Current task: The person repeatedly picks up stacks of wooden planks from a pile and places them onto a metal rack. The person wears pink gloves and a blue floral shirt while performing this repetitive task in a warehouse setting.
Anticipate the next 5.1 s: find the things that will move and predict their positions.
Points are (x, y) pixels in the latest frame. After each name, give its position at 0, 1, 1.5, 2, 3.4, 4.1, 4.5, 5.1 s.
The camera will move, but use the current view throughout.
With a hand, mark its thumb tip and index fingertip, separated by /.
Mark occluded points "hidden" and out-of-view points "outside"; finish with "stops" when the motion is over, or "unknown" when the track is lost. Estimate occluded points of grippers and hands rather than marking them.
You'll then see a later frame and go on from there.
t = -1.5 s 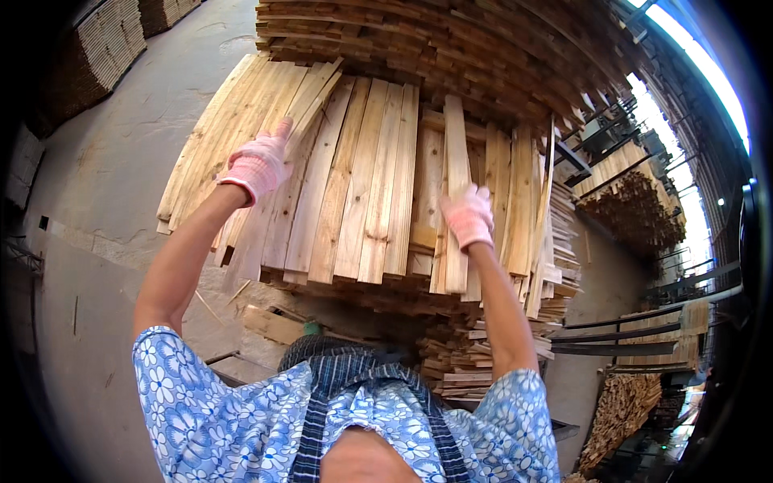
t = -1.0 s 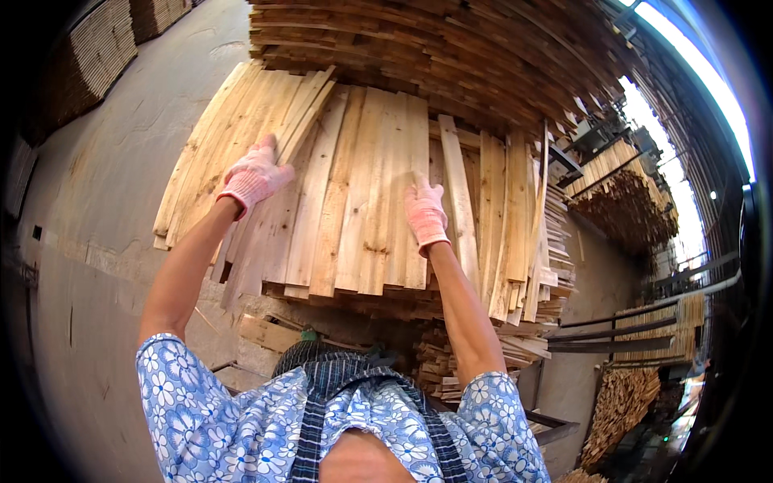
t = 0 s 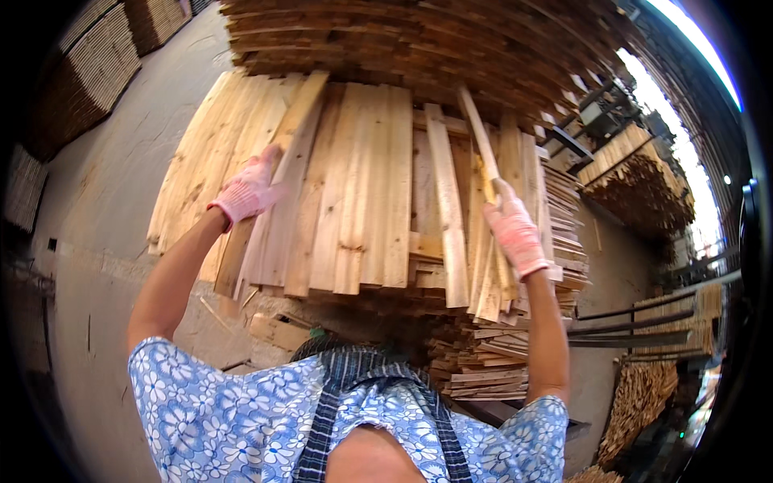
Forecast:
pair of pale wooden planks: (266, 175) (143, 172) (177, 163) (276, 182) (288, 300) (279, 287) (265, 302) (197, 272)
golden-brown wooden planks: hidden (290, 204) (290, 204) (426, 218) (310, 152) (295, 89) (314, 92) (314, 92)
pale wooden plank: (448, 203) (415, 187) hidden hidden hidden hidden hidden hidden
narrow wooden plank: (494, 193) (433, 178) (431, 186) stops
left hand: (280, 190)/(272, 148) (169, 145)/(166, 123) (191, 150)/(189, 128) (281, 187)/(279, 153) (305, 309)/(285, 278) (321, 304)/(306, 282) (293, 290)/(292, 286) (290, 258)/(294, 251)
right hand: (488, 208)/(498, 181) (431, 199)/(442, 180) (333, 178)/(352, 171) (414, 179)/(424, 159) (348, 173)/(330, 144) (309, 99)/(294, 83) (299, 117)/(280, 105) (340, 268)/(308, 226)

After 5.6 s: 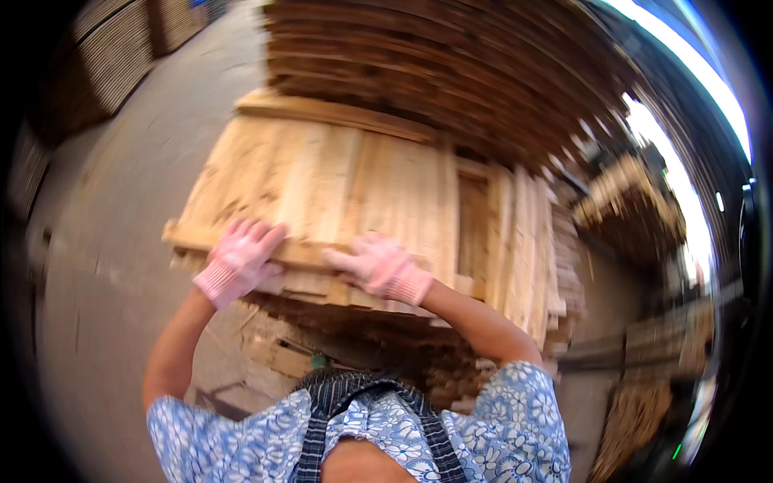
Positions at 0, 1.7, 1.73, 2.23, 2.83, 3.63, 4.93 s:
pair of pale wooden planks: (290, 254) (321, 253) stops
tan wooden plank: hidden (526, 257) (526, 257) (526, 257) (526, 257) (502, 256) (508, 233)
long knotty wooden plank: hidden (479, 253) (477, 253) (477, 252) (492, 261) (492, 245) (524, 261)
pale narrow wooden plank: hidden (513, 262) (513, 262) (513, 262) (529, 260) (536, 262) (498, 234)
knotty wooden plank: hidden (544, 267) (541, 266) (525, 251) (538, 252) (548, 241) (536, 247)
left hand: (274, 267)/(280, 227) (493, 247)/(488, 226) (491, 247)/(486, 226) (500, 249)/(481, 216) (507, 255)/(492, 227) (467, 244)/(453, 216) (531, 276)/(518, 245)
right hand: (345, 278)/(331, 252) (545, 250)/(547, 238) (541, 248)/(543, 238) (521, 239)/(531, 224) (533, 243)/(537, 225) (518, 236)/(528, 222) (528, 227)/(536, 223)

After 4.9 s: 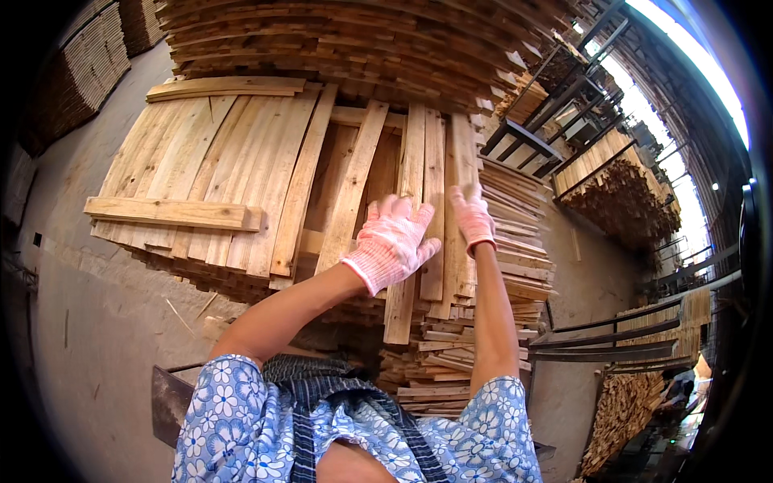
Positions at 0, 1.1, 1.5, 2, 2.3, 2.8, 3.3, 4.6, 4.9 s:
long knotty wooden plank: (408, 220) (358, 175) (358, 175) hidden hidden hidden hidden hidden hidden
knotty wooden plank: (463, 211) (406, 200) (406, 200) (386, 223) (381, 192) (362, 196) hidden hidden hidden
left hand: (435, 244)/(421, 205) (364, 329)/(370, 284) (341, 330)/(342, 292) (351, 319)/(359, 278) (325, 304)/(335, 263) (384, 387)/(396, 373) (376, 397)/(379, 390) (406, 405)/(417, 385) (411, 403)/(411, 381)
right hand: (453, 188)/(472, 185) (444, 147)/(455, 121) (442, 147)/(451, 123) (378, 203)/(390, 180) (387, 211)/(412, 189) (380, 400)/(382, 399) (405, 407)/(411, 411) (432, 408)/(429, 417) (433, 408)/(429, 412)

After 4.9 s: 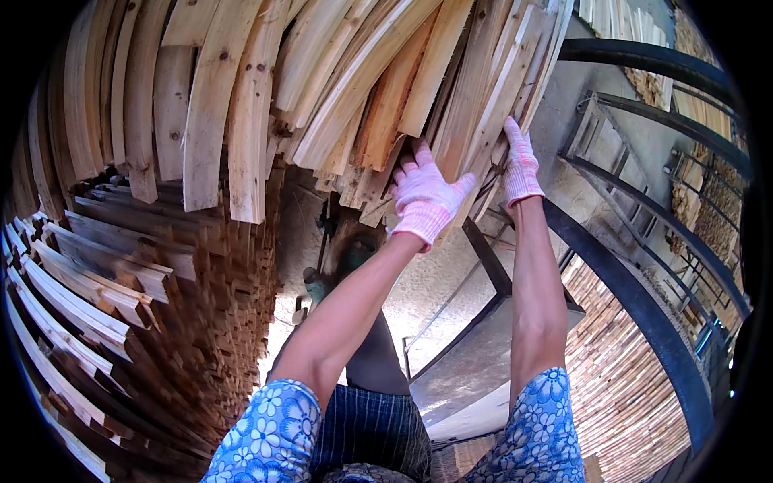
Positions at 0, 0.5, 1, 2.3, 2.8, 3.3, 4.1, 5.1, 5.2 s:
bundle of wooden planks: (489, 103) (467, 173) (475, 331) hidden hidden hidden hidden hidden hidden
left hand: (467, 184)/(409, 146) (414, 234)/(372, 213) (408, 352)/(379, 299) outside unknown
right hand: (506, 119)/(507, 119) (463, 202)/(452, 189) (471, 310)/(460, 286) unknown

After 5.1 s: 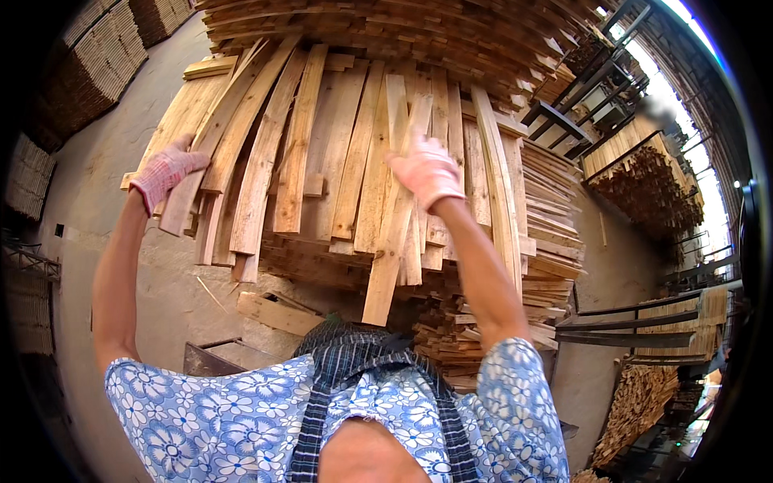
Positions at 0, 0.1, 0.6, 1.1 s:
left hand: (202, 159)/(191, 139) (197, 147)/(190, 123) (200, 167)/(190, 138) (192, 165)/(177, 137)
right hand: (403, 156)/(431, 126) (400, 154)/(423, 124) (456, 135)/(461, 127) (488, 176)/(490, 171)

